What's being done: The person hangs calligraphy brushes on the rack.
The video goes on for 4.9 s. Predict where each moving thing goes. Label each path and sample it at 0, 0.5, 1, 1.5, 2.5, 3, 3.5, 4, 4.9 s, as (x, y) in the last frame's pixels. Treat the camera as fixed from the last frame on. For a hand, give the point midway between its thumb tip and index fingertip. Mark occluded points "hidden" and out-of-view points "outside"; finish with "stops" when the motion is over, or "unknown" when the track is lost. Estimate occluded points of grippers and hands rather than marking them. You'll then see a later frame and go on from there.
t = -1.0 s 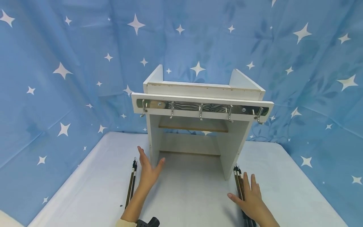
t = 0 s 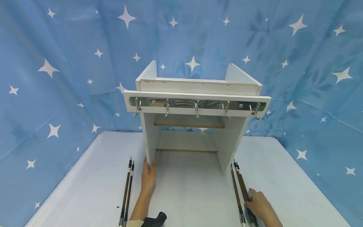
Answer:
dark reddish-brown calligraphy brush: (244, 192) (244, 192) (245, 191) (253, 168) (255, 162) (255, 162) (252, 160) stops
right hand: (251, 199) (250, 200) (252, 198) (259, 178) (257, 177) (257, 176) (255, 175) stops

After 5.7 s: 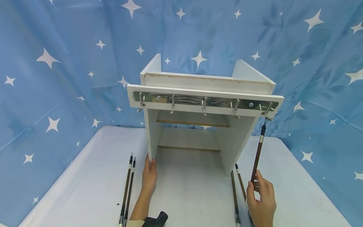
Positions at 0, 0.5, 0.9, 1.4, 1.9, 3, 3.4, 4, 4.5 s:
dark reddish-brown calligraphy brush: (256, 163) (254, 161) (251, 158) (249, 158) (247, 152) stops
right hand: (258, 177) (254, 176) (248, 178) (241, 183) (236, 193) (239, 201) (238, 201) (237, 201) (239, 197)

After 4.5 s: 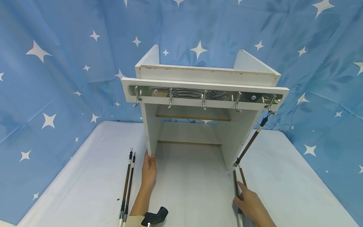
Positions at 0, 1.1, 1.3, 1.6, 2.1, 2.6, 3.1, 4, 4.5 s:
brown calligraphy brush: (237, 190) (247, 171) (250, 167) (250, 165) (261, 159) (261, 160) (250, 160) (243, 159) (240, 160)
right hand: (240, 192) (254, 176) (257, 175) (257, 175) (259, 174) (257, 173) (251, 176) (246, 176) (244, 177)

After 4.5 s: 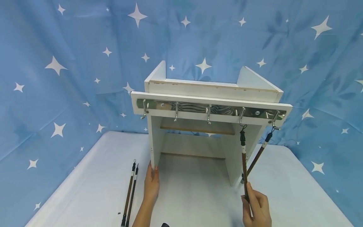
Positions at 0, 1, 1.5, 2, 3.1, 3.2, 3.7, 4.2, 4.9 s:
right hand: (249, 192) (251, 195) (250, 193) (251, 193) (254, 193) (254, 193) (256, 194) stops

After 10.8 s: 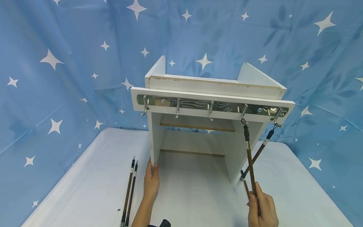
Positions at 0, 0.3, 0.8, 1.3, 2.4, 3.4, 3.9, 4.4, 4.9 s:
brown calligraphy brush: (251, 170) (249, 169) (245, 167) (239, 165) (225, 152) stops
thin light-brown calligraphy brush: (249, 198) (249, 198) (249, 198) (249, 198) (249, 198) (250, 198) (248, 201) (250, 190) (260, 176)
right hand: (259, 189) (257, 189) (248, 188) (238, 192) (234, 201) (250, 210) (255, 218) (256, 206) (262, 190)

